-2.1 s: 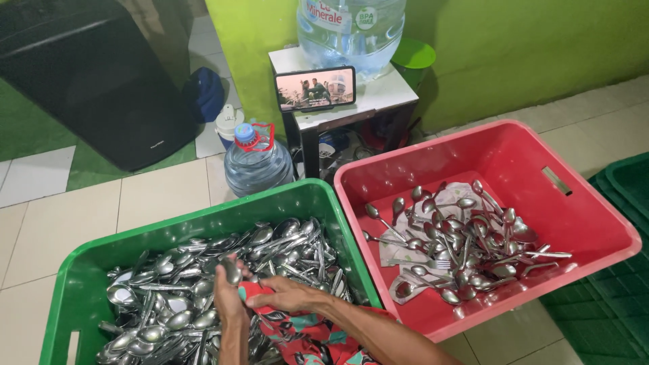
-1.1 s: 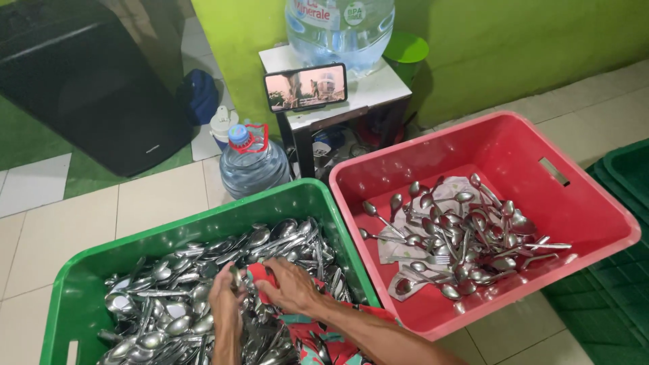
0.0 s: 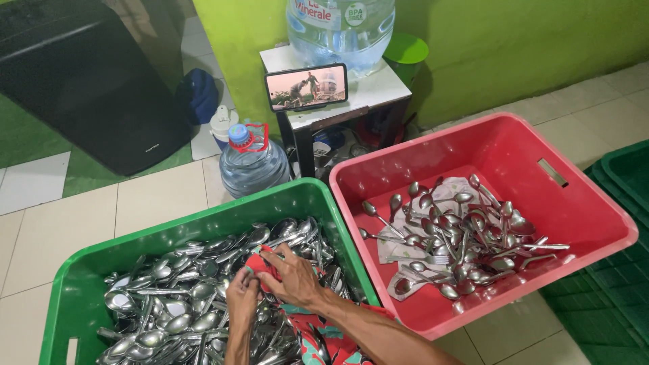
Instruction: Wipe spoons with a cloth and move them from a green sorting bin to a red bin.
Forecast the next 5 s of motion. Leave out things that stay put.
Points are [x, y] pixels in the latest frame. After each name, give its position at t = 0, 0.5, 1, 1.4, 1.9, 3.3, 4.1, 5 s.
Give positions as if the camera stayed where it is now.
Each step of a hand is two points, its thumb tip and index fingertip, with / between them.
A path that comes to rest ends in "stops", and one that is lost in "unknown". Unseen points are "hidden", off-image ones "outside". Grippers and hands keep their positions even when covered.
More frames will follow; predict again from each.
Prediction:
red and teal patterned cloth: [319, 333] [321, 329] [322, 332] [308, 316] [305, 312] [300, 337] [327, 325] [334, 354]
metal spoon: [253, 274] [257, 265] [244, 258] [257, 287] [249, 279] [231, 290] [215, 257] hidden
left hand: [257, 280]/[258, 269] [261, 278]/[262, 264] [236, 266]/[245, 253] [221, 273]/[227, 269] [254, 274]/[256, 270] [209, 280]/[224, 282] [229, 279]/[236, 268] [308, 270]/[315, 262]
right hand: [262, 274]/[262, 252] [267, 256]/[263, 239] [258, 279]/[249, 267] [289, 245]/[277, 241] [297, 243]/[293, 243] [253, 308]/[271, 309] [275, 258]/[279, 250] [282, 263]/[289, 259]

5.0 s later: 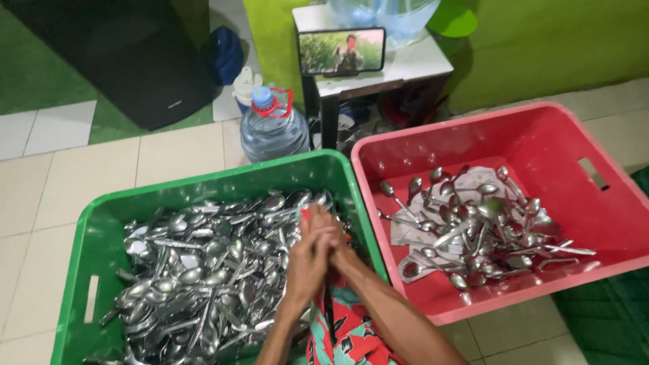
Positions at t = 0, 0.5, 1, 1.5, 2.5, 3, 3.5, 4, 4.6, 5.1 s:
red and teal patterned cloth: [340, 319] [336, 293] [337, 296] [350, 329] [359, 361] [353, 342] [355, 356] [354, 351] [348, 341] [349, 336]
metal spoon: hidden hidden [257, 217] [277, 256] [301, 252] [298, 244] [284, 243] [301, 251] [307, 247] [314, 236]
left hand: [326, 236]/[333, 229] [250, 217]/[243, 215] [256, 242]/[255, 241] [266, 260]/[266, 258] [295, 263]/[299, 270] [285, 263]/[292, 265] [276, 251]/[283, 253] [295, 265]/[299, 273] [301, 270]/[303, 261] [321, 280]/[308, 292]
right hand: [298, 227]/[305, 224] [302, 216]/[310, 208] [303, 210]/[310, 204] [311, 227]/[311, 216] [311, 237]/[312, 236] [329, 226]/[333, 219] [319, 238]/[320, 228] [319, 234]/[317, 226] [313, 232]/[311, 233] [325, 230]/[324, 235]

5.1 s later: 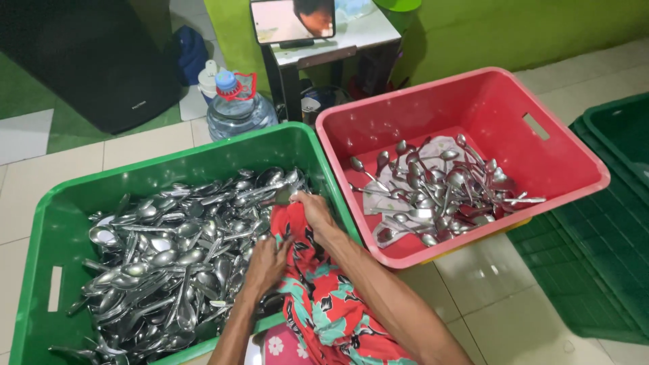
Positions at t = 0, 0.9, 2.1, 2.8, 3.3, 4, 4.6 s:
red and teal patterned cloth: [322, 294] [322, 298] [331, 309] [330, 304] stops
metal spoon: [281, 203] [268, 206] [260, 219] [257, 235] [260, 223] [235, 220] [241, 242]
left hand: [291, 242]/[280, 256] [274, 226]/[261, 206] [252, 217]/[270, 238] [276, 240]/[264, 230] [264, 238]/[259, 228] [240, 223]/[240, 216] [241, 226]/[248, 223]
right hand: [292, 197]/[292, 204] [278, 203]/[278, 210] [267, 220]/[269, 215] [264, 222]/[262, 215] [269, 209]/[266, 202] [285, 203]/[282, 195] [264, 218]/[258, 208]

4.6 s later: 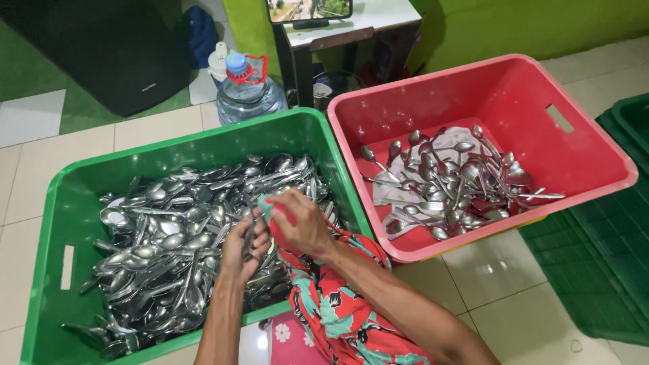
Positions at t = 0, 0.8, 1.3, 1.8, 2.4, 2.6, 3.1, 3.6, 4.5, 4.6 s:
metal spoon: hidden hidden hidden hidden [271, 224] [283, 229] [279, 222] [277, 219] stops
left hand: [249, 219]/[256, 216] [260, 165]/[259, 153] [250, 203]/[244, 205] [212, 202]/[207, 201] [262, 238]/[266, 225] [276, 246]/[279, 232] [274, 234]/[283, 243] [274, 235]/[283, 245] [265, 236]/[275, 247] [268, 237]/[276, 248]
right hand: [272, 212]/[266, 202] [279, 237]/[279, 229] [278, 242]/[275, 236] [281, 237]/[280, 232] [296, 196]/[295, 188] [295, 197]/[294, 188] [287, 203]/[289, 198] [283, 205]/[289, 205] [284, 202]/[283, 198] [294, 194]/[292, 188]

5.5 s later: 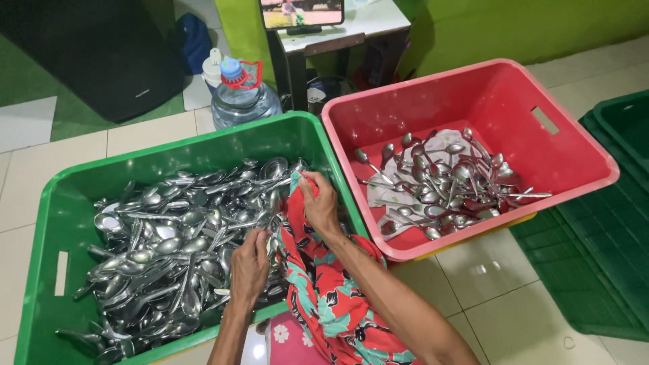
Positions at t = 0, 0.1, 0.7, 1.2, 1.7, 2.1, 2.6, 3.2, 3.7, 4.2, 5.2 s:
metal spoon: [272, 211] [275, 219] [279, 192] [285, 201] [246, 219] [230, 227] [240, 222] [214, 221] [248, 228] [233, 237] [251, 243]
left hand: [263, 236]/[271, 235] [265, 237]/[269, 234] [276, 236]/[277, 215] [259, 230]/[264, 220] [222, 224]/[218, 227] [232, 227]/[232, 237] [216, 228]/[214, 228] [192, 228]/[199, 229] [240, 217]/[244, 222] [202, 219]/[210, 225] [226, 219]/[233, 222]
right hand: [300, 183]/[299, 176] [289, 192]/[286, 182] [283, 205]/[285, 204] [286, 205]/[283, 205] [295, 196]/[296, 185] [254, 219]/[243, 205] [300, 199]/[294, 194] [322, 188]/[311, 187] [260, 238]/[261, 235] [266, 256]/[263, 258] [275, 217]/[273, 238]

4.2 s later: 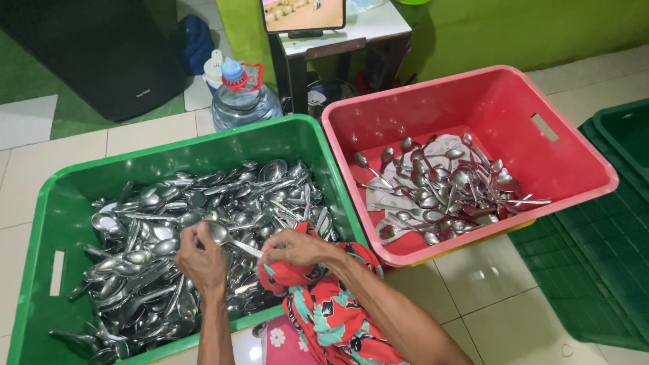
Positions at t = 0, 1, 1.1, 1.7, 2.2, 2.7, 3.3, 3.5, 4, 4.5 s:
metal spoon: [233, 241] [251, 247] [246, 234] [230, 238] [236, 215] [270, 187] [243, 208] [226, 221] [269, 229] [264, 211]
left hand: [203, 223]/[211, 229] [227, 224]/[234, 226] [239, 223]/[244, 225] [206, 225]/[213, 229] [256, 221]/[273, 227] [276, 238]/[280, 239] [261, 216]/[270, 220] [223, 219]/[237, 212] [262, 231]/[274, 234] [260, 234]/[269, 231]
right hand: [267, 261]/[264, 263] [276, 222]/[273, 243] [264, 244]/[267, 253] [258, 265]/[265, 269] [259, 246]/[258, 243] [280, 214]/[290, 237] [267, 238]/[263, 232] [264, 246]/[261, 241] [275, 223]/[278, 215] [277, 218]/[282, 213]

